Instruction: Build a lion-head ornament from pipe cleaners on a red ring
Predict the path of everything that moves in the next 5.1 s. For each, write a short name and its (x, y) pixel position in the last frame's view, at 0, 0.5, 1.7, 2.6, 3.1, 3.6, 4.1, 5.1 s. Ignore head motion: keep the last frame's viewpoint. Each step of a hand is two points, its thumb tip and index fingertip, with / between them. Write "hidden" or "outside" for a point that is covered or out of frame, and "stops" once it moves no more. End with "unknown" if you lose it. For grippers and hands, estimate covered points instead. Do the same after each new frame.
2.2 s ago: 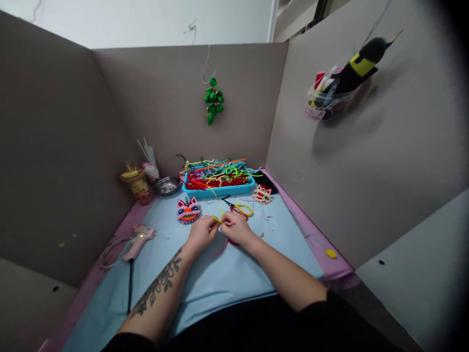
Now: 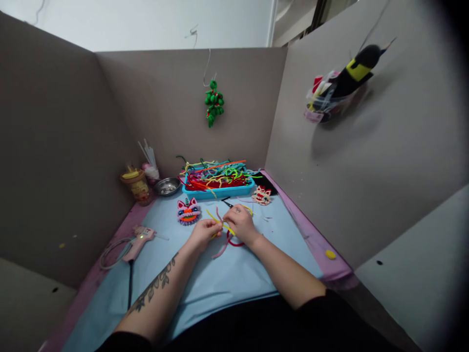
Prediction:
yellow and pink pipe cleaner bundle: (222, 225) (224, 227) (228, 221) (222, 218) (216, 219) (211, 216) (214, 220) (226, 209)
left hand: (224, 225)/(221, 228) (226, 226)/(219, 232) (221, 224)/(218, 221) (221, 219)/(220, 219) (217, 219)/(217, 222) (213, 213)/(209, 222) (215, 218)/(210, 226) (203, 207)/(207, 208)
right hand: (226, 218)/(223, 221) (227, 221)/(224, 223) (225, 221)/(229, 225) (222, 217)/(224, 216) (226, 219)/(230, 222) (227, 220)/(228, 224) (228, 212)/(227, 208) (238, 204)/(239, 208)

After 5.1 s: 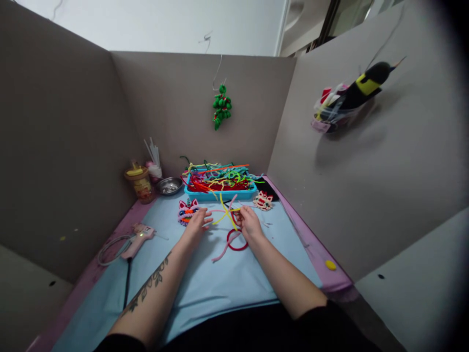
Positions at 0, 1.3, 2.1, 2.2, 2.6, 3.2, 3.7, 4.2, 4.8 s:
yellow and pink pipe cleaner bundle: (228, 211) (216, 220) (225, 237) (225, 237) (225, 237) (218, 226) (218, 226) (211, 215) (218, 216)
left hand: (205, 208)/(209, 209) (216, 221)/(213, 225) (227, 238)/(220, 243) (228, 239)/(220, 244) (227, 237)/(220, 243) (220, 227)/(216, 234) (219, 226)/(216, 233) (213, 216)/(214, 221) (217, 220)/(218, 220)
right hand: (240, 207)/(240, 211) (234, 211)/(228, 217) (231, 219)/(231, 221) (230, 219)/(231, 221) (231, 218)/(233, 221) (232, 216)/(231, 217) (232, 219)/(231, 218) (231, 216)/(226, 209) (223, 223)/(221, 219)

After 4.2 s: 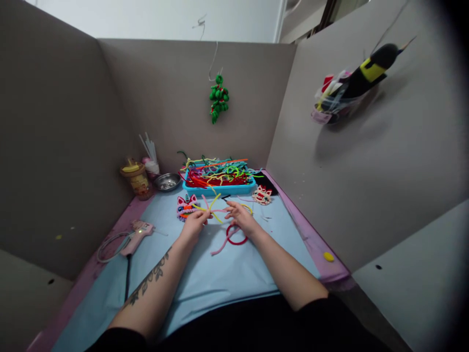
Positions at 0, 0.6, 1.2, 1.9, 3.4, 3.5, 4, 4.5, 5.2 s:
yellow and pink pipe cleaner bundle: (210, 210) (217, 212) (214, 214) (212, 211) (213, 211) (211, 210) (214, 211) (222, 216) (226, 212)
left hand: (212, 212)/(213, 217) (216, 215)/(217, 215) (216, 214)/(213, 221) (214, 211)/(212, 220) (213, 211)/(211, 217) (213, 211)/(210, 218) (215, 211)/(214, 216) (219, 214)/(217, 214) (217, 220)/(214, 224)
right hand: (229, 211)/(225, 205) (222, 219)/(220, 214) (219, 222)/(219, 223) (217, 221)/(216, 225) (219, 218)/(219, 220) (224, 212)/(223, 215) (229, 211)/(230, 218) (222, 213)/(226, 217) (226, 210)/(228, 215)

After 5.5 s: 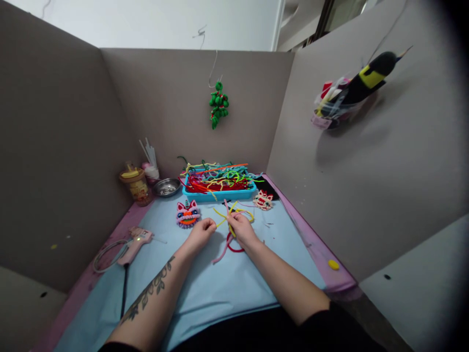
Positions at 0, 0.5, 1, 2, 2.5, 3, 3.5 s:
yellow and pink pipe cleaner bundle: (226, 218) (227, 217) (220, 223) (215, 220) (217, 226) (214, 227) (210, 224)
left hand: (216, 227)/(214, 230) (223, 229)/(218, 234) (220, 225)/(216, 221) (213, 220)/(208, 211) (218, 225)/(212, 216) (217, 228)/(217, 224) (211, 224)/(209, 223)
right hand: (227, 215)/(230, 221) (228, 215)/(230, 220) (221, 224)/(222, 226) (226, 220)/(226, 219) (220, 228)/(220, 230) (221, 231)/(221, 234) (223, 230)/(223, 233)

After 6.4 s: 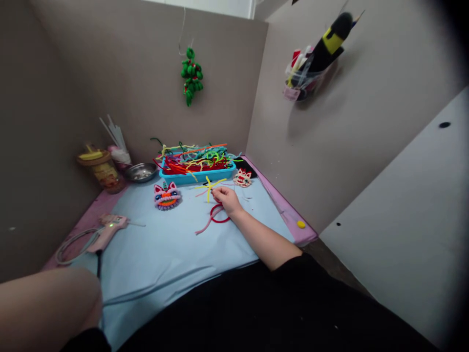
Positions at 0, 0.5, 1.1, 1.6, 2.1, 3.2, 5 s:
yellow and pink pipe cleaner bundle: hidden (209, 191) (216, 184) (199, 196) (196, 197) (200, 198) (193, 198)

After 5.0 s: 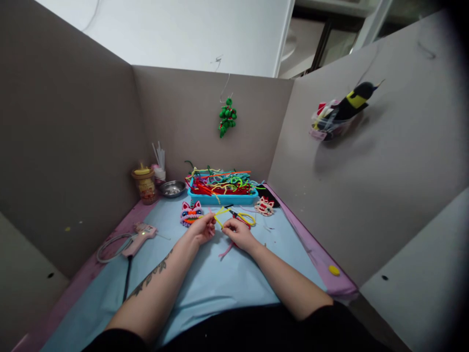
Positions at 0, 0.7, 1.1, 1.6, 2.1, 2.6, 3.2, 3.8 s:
yellow and pink pipe cleaner bundle: (216, 217) (228, 222) (229, 221) (229, 221) (232, 219) (233, 217) (234, 216) (236, 215)
left hand: (215, 214)/(213, 218) (230, 224)/(227, 227) (231, 223)/(231, 228) (232, 227)/(232, 229) (232, 223)/(226, 231) (232, 224)/(229, 228) stops
right hand: (223, 230)/(223, 230) (228, 223)/(231, 224) (230, 221)/(233, 223) (230, 221)/(233, 226) (232, 218)/(235, 222) (234, 216)/(237, 221) (234, 216)/(237, 220) (237, 213)/(239, 218)

